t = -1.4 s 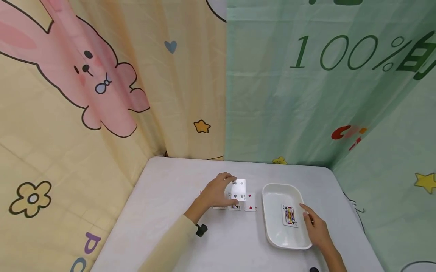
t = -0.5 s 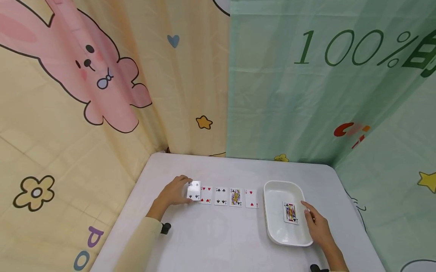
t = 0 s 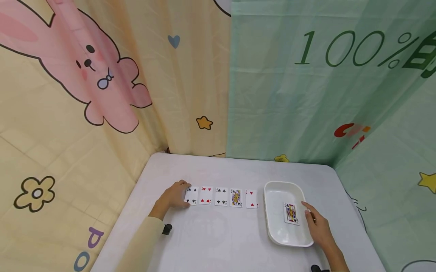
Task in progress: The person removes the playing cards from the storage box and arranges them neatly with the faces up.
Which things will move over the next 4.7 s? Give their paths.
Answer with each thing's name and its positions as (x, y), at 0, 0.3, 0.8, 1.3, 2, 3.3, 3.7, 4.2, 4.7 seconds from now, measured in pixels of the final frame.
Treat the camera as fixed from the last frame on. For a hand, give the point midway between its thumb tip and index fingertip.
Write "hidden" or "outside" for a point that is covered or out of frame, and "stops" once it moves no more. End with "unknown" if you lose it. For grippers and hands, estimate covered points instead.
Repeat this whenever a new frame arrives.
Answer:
left hand: (189, 196) (189, 195) (190, 194) (208, 183) (269, 186) (289, 215) (290, 219) (289, 217) (291, 214)

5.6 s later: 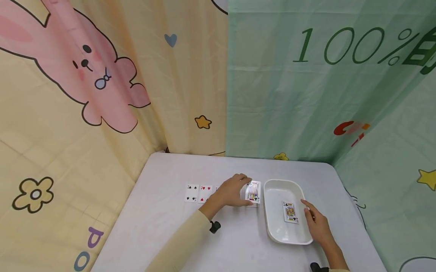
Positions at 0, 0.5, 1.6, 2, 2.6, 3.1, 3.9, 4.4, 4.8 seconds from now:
spades face card with dark pattern: (253, 192) (217, 185) (176, 192) stops
left hand: (251, 192) (213, 186) (173, 194) (174, 193) (175, 188) (207, 177) (279, 198) (285, 207) (286, 212)

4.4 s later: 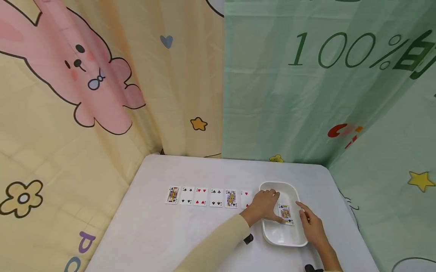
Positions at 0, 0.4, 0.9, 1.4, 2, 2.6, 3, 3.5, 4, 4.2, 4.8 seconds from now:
king of clubs playing card: (285, 215) (286, 215) (286, 214) (287, 214) (278, 204) (255, 199) (251, 210) (247, 223) (250, 224) (250, 224) (252, 229)
left hand: (281, 209) (281, 214) (282, 217) (285, 214) (276, 205) (252, 200) (248, 210) (245, 224) (247, 225) (247, 225) (252, 221)

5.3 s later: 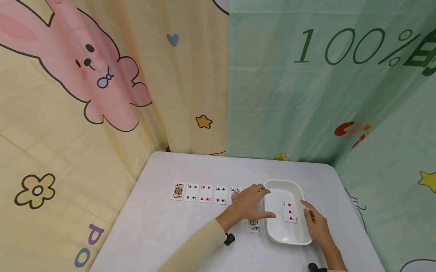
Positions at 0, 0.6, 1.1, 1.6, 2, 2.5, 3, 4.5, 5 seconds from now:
three of hearts playing card: (290, 212) (290, 212) (290, 212) (290, 212) (290, 213) (290, 213) (288, 210) (234, 212) (235, 217)
left hand: (272, 206) (287, 209) (289, 213) (287, 217) (287, 216) (288, 214) (285, 211) (232, 213) (231, 219)

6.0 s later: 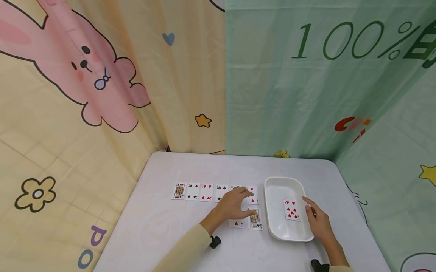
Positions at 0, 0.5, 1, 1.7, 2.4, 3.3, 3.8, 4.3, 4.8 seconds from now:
seven of hearts playing card: (291, 209) (291, 209) (291, 209) (292, 211) (293, 210) (268, 203) (236, 198) (222, 212) (219, 214)
left hand: (254, 205) (280, 204) (290, 209) (289, 213) (290, 212) (266, 205) (233, 201) (219, 213) (217, 216)

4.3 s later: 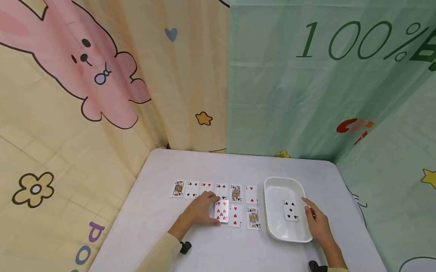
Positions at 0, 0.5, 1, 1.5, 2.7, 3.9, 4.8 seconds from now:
left hand: (219, 212) (216, 215) (216, 215) (224, 209) (285, 202) (288, 213) (293, 211)

